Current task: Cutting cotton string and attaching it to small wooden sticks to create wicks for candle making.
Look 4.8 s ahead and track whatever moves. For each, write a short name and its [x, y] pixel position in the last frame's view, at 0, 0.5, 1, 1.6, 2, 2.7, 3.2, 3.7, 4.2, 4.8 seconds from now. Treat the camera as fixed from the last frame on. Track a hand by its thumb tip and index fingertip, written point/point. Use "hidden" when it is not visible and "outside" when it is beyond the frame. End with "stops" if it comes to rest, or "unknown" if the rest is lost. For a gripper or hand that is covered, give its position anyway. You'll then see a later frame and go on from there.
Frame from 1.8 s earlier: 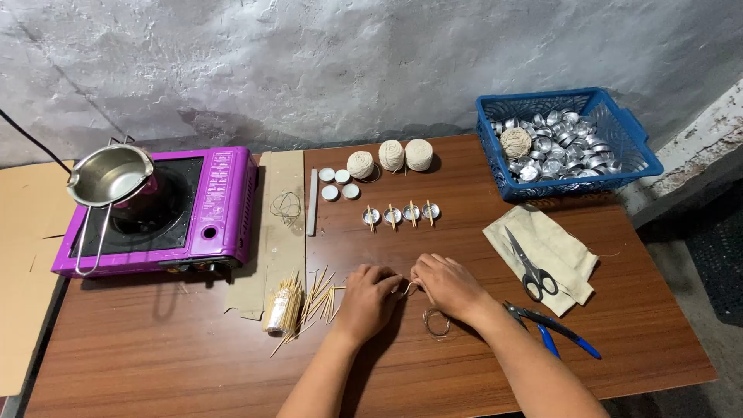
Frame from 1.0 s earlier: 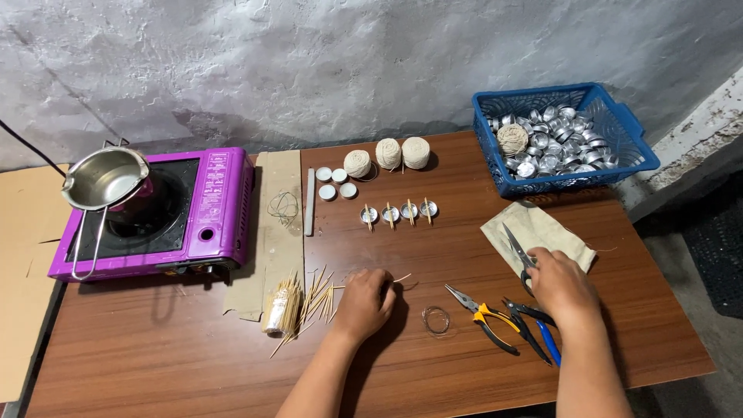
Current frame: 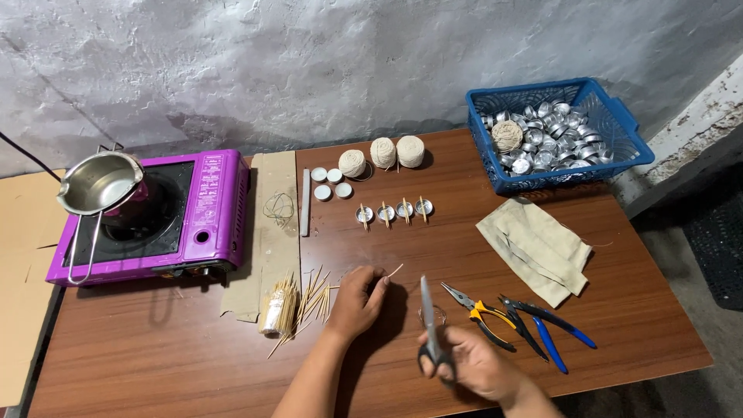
black-handled scissors: [432, 334] [412, 330] [411, 329] [412, 335] [523, 248] [422, 335] [419, 332] [416, 335] [414, 332] [415, 326]
length of cotton string: [394, 272] [392, 276] [392, 284] [383, 283] [393, 292] [385, 275] [385, 291] [379, 290] [384, 293] [391, 284]
left hand: [387, 279]/[386, 283] [385, 282]/[384, 286] [389, 287]/[385, 293] [382, 283]/[381, 288] [391, 294]/[392, 291] [384, 282]/[382, 265] [388, 293]/[390, 269] [381, 286]/[379, 260] [386, 291]/[376, 281] [388, 289]/[391, 284]
right hand: [435, 371]/[418, 347] [411, 354]/[401, 338] [409, 353]/[402, 331] [412, 362]/[404, 343] [519, 272]/[520, 258] [427, 369]/[412, 339] [417, 357]/[409, 335] [422, 357]/[406, 350] [415, 354]/[402, 343] [413, 352]/[403, 333]

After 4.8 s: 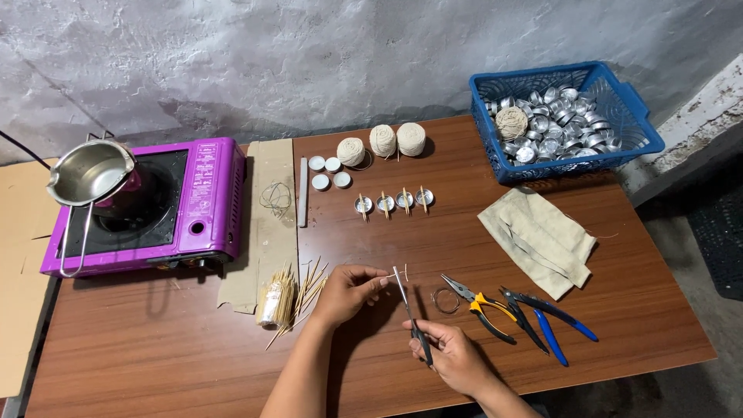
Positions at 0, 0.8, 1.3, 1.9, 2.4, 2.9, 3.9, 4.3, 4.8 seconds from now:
left hand: [386, 282]/[389, 276] [386, 281]/[387, 286] [386, 282]/[388, 286] [382, 277]/[383, 282] [384, 278]/[379, 274] [388, 286]/[376, 284] [388, 283]/[389, 285] stops
right hand: [412, 345]/[402, 325] [411, 348]/[400, 334] [411, 347]/[400, 334] [411, 343]/[404, 332] [410, 348]/[402, 337] [408, 353]/[400, 340] stops

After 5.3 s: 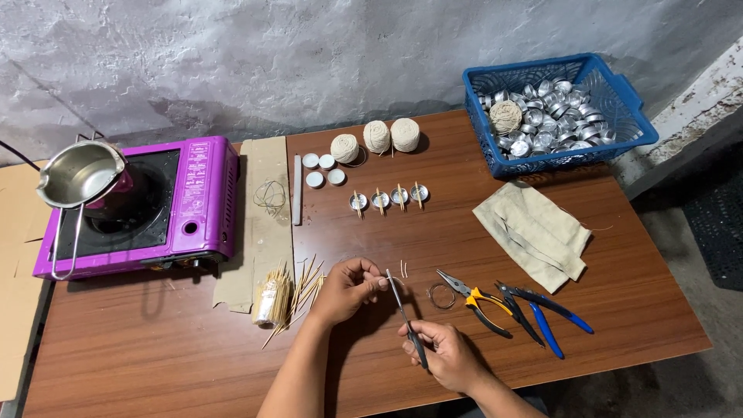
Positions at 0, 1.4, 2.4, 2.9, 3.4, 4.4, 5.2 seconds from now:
black-handled scissors: [407, 323] [415, 322] [554, 215] [540, 222] stops
pair of small wooden sticks: hidden hidden hidden [351, 293] [351, 293] [377, 263] [361, 253]
left hand: [387, 282]/[381, 282] [379, 277]/[373, 276] [350, 276]/[349, 271] [337, 282]/[341, 277] [334, 258]/[338, 252] [374, 265]/[376, 254] [360, 255]/[362, 250]
right hand: [405, 345]/[398, 340] [414, 343]/[402, 339] [540, 238]/[563, 212] [547, 251]/[550, 244] [371, 325]/[364, 316] [382, 274]/[383, 267] [401, 273]/[398, 270]

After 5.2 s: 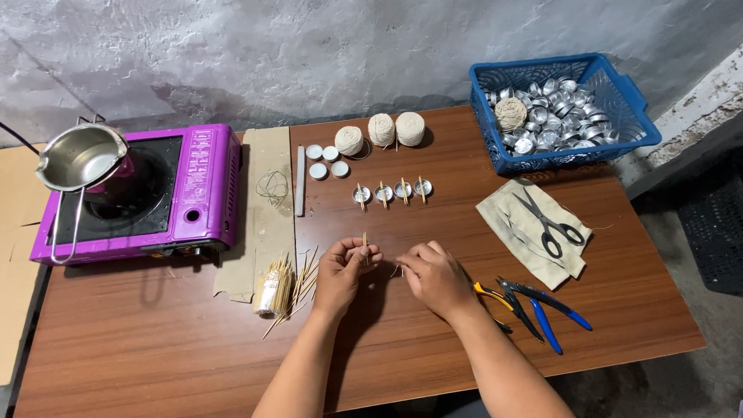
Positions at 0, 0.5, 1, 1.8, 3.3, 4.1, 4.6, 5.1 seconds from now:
pair of small wooden sticks: [365, 245] [370, 249] [389, 264] [393, 266] [392, 269] [392, 266] [390, 267] [394, 255]
left hand: [365, 247]/[366, 242] [370, 249]/[371, 245] [390, 264]/[391, 262] [394, 270]/[395, 268] [394, 271]/[391, 264] [393, 262]/[397, 266] [392, 266]/[392, 265] [388, 261]/[391, 262]
right hand: [405, 266]/[402, 263] [400, 273]/[402, 275] [409, 255]/[406, 255] [403, 260]/[398, 252] [401, 264]/[390, 259] [401, 263]/[391, 260] [398, 264]/[390, 260] [400, 264]/[406, 237]

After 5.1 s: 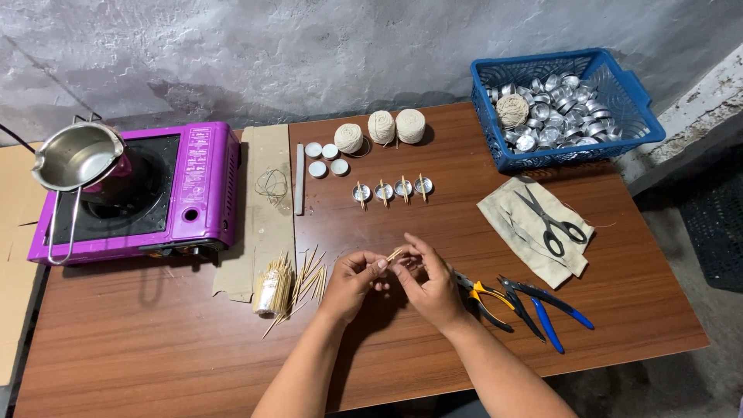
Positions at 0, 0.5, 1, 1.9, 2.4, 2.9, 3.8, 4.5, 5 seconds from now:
pair of small wooden sticks: [394, 255] [399, 258] [400, 259] [400, 263] [394, 270] [390, 256] [397, 258] [396, 261] [402, 259]
left hand: [388, 261]/[391, 262] [392, 267]/[394, 260] [392, 267]/[394, 262] [389, 269]/[396, 268] [395, 269]/[389, 281] [387, 262]/[384, 270] [394, 269]/[391, 271] stops
right hand: [399, 265]/[406, 237] [394, 267]/[397, 265] [399, 263]/[395, 271] [404, 255]/[395, 254] [400, 260]/[393, 260] [402, 261]/[399, 242] [401, 265]/[408, 252] [402, 266]/[387, 257] [404, 271]/[404, 247]

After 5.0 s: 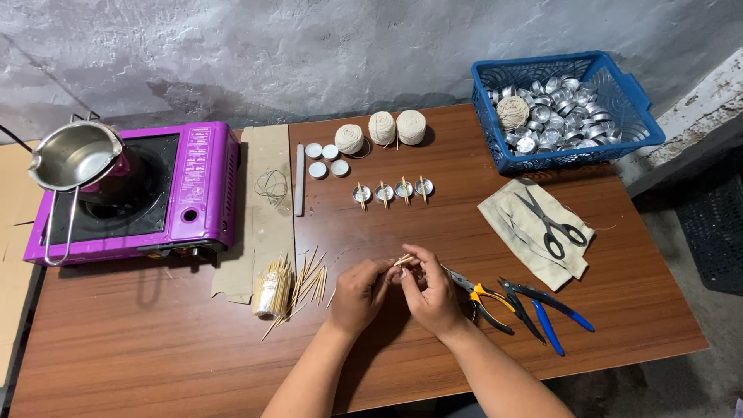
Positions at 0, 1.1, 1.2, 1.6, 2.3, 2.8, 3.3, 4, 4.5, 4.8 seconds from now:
right hand: [406, 273]/[405, 248] [405, 269]/[403, 253] [403, 271]/[404, 250] [403, 264]/[401, 257] [406, 266]/[408, 242] [413, 255]/[403, 255] [405, 260]/[400, 266] [406, 256]/[400, 261] [530, 267]/[525, 257] [462, 310]/[453, 289]

